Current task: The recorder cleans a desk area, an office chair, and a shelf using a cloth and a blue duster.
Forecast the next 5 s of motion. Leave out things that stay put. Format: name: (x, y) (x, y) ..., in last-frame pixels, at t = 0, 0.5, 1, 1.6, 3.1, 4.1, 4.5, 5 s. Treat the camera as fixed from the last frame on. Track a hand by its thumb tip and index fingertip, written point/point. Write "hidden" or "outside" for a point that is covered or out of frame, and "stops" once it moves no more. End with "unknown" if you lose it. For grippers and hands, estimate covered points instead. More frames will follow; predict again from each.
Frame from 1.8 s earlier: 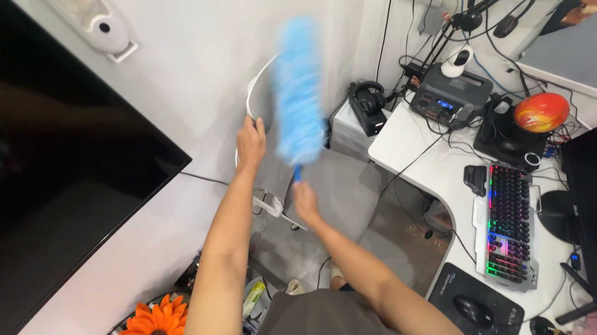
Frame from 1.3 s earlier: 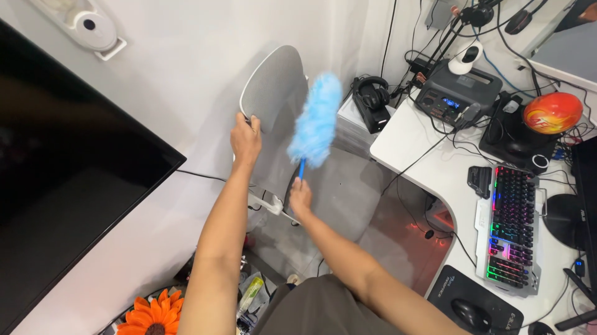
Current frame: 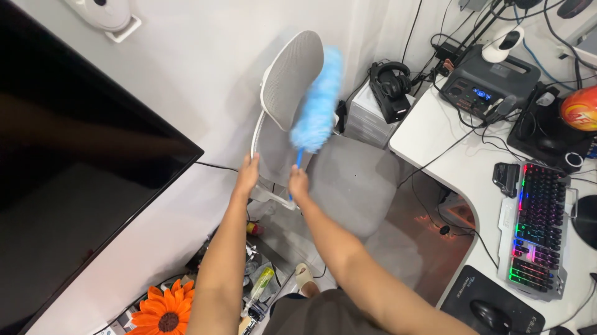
blue fluffy duster: (315, 110) (283, 168) (306, 189) (352, 187) (379, 245) (322, 213) (321, 203) (355, 164)
grey and white office chair: (312, 160) (306, 157) (303, 155) (301, 155) (315, 156) (316, 144) (316, 141) (309, 146)
left hand: (257, 154)/(250, 149) (252, 155)/(253, 151) (252, 151)/(247, 146) (241, 148)/(238, 141) (243, 142)/(239, 134) (234, 144)/(227, 135) stops
right hand: (295, 165)/(290, 177) (271, 216)/(269, 226) (291, 208)/(290, 215) (359, 236)/(362, 237) (372, 288)/(376, 287) (360, 250)/(361, 243) (359, 232)/(361, 228) (357, 206)/(359, 204)

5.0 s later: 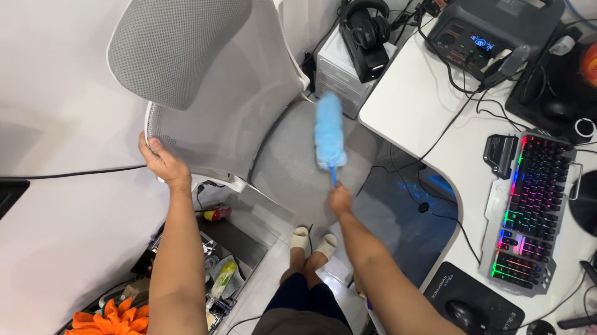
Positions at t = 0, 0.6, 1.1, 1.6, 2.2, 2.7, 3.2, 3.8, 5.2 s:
blue fluffy duster: (329, 138) (321, 232) (346, 203) (324, 199) (336, 198) (359, 195) (336, 187) (371, 199) (367, 180)
grey and white office chair: (258, 130) (264, 126) (267, 132) (272, 134) (277, 140) (284, 150) (288, 165) (291, 177) (288, 163)
left hand: (152, 140)/(145, 130) (152, 147)/(145, 137) (158, 156)/(161, 149) (182, 146)/(172, 140) (195, 159)/(179, 154) (211, 183)/(193, 176) (221, 199)/(209, 182) (222, 206)/(207, 184) (233, 234)/(235, 215)
right hand: (332, 187)/(335, 182) (353, 262)/(354, 258) (352, 263)/(358, 258) (340, 255)/(343, 252) (346, 256)/(351, 252) (356, 251)/(361, 246) (354, 238)/(359, 234) (352, 252)/(354, 256) (338, 224)/(343, 224)

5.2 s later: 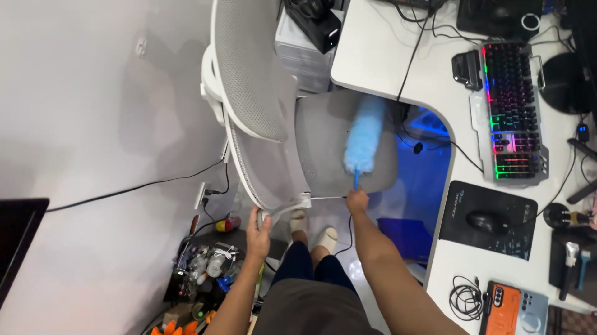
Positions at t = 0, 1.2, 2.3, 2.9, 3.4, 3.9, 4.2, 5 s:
blue fluffy duster: (364, 140) (295, 173) (383, 250) (426, 239) (416, 259) (375, 248) (354, 275) (366, 272)
grey and white office chair: (296, 135) (319, 144) (298, 142) (302, 140) (307, 139) stops
left hand: (267, 216)/(261, 201) (280, 216)/(266, 183) (293, 251)/(279, 224) (342, 250)/(353, 216) (338, 251)/(347, 235) (299, 255)/(284, 239) (315, 272)/(304, 257) (345, 306)/(339, 291)
right hand: (351, 189)/(356, 188) (322, 256)/(323, 243) outside/(391, 325) (420, 328)/(421, 314) (403, 327)/(404, 324) (404, 317)/(406, 310) outside/(404, 329) (405, 327)/(407, 327)

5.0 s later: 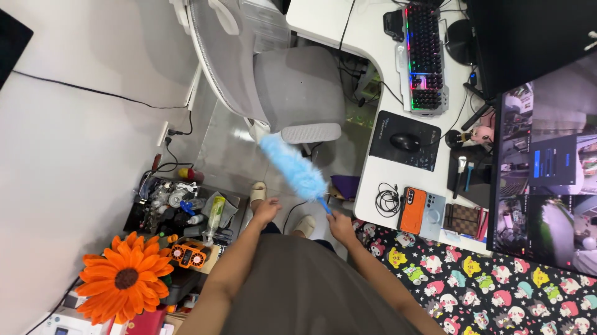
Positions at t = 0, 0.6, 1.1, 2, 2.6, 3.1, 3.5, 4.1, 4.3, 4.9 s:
blue fluffy duster: (297, 171) (260, 163) (191, 52) (200, 76) (222, 124) (234, 146) (241, 130) (201, 24) (184, 1) (180, 18)
grey and white office chair: (259, 84) (259, 84) (259, 84) (259, 84) (259, 84) (259, 84) (259, 84) (231, 50) (226, 46) (224, 44)
left hand: (281, 205)/(277, 198) (284, 194)/(288, 198) (225, 106)/(234, 110) (208, 84)/(208, 83) (226, 137)/(226, 142) (245, 162)/(247, 162) (274, 167)/(278, 165) (163, 18)/(133, 1) outside outside
right hand: (327, 213)/(330, 216) (285, 205)/(284, 201) (243, 163)/(244, 160) (235, 147)/(237, 146) (240, 151)/(240, 150) (244, 160)/(251, 159) (283, 174)/(283, 181) (231, 91)/(226, 100) (211, 65)/(207, 74) (205, 72)/(204, 83)

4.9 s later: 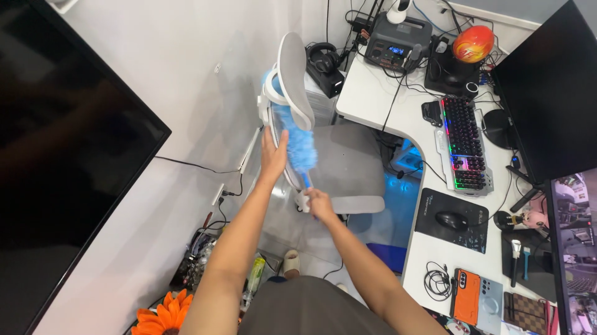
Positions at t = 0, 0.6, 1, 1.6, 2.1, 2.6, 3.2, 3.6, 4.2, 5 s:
blue fluffy duster: (296, 138) (305, 95) (329, 103) (309, 149) (312, 175) (347, 217) (374, 235) (366, 258) (290, 334) outside
grey and white office chair: (315, 147) (318, 156) (319, 154) (311, 148) (312, 150) (305, 149) (295, 148) (296, 154) stops
left hand: (284, 133)/(269, 127) (293, 112)/(288, 106) (315, 121)/(291, 105) (288, 161)/(267, 135) (287, 171)/(270, 144) (286, 176)/(266, 151) (283, 187)/(254, 170) (281, 226)/(273, 216) (287, 319)/(275, 306) outside
right hand: (311, 184)/(306, 191) (346, 170)/(344, 171) (330, 169)/(324, 175) (315, 191)/(313, 198) (329, 218)/(322, 215) (360, 269)/(363, 276) (364, 282)/(364, 286) (368, 301)/(370, 302) (352, 330)/(355, 320) outside/(196, 329)

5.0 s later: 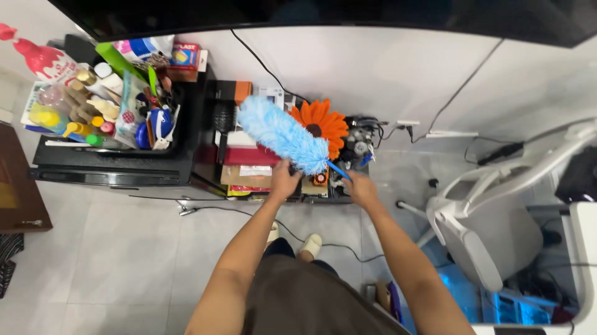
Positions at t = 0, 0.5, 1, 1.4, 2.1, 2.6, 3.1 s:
blue fluffy duster: (289, 137) (249, 90) (253, 74) (247, 62) (296, 128) (296, 128) hidden
left hand: (303, 171)/(296, 161) (262, 117)/(247, 104) (281, 122)/(270, 105) (299, 125)/(295, 102) (423, 297)/(432, 309) outside outside
right hand: (342, 177)/(344, 173) (315, 117)/(316, 113) (309, 115)/(309, 109) (310, 117)/(317, 105) (399, 308)/(421, 309) outside outside

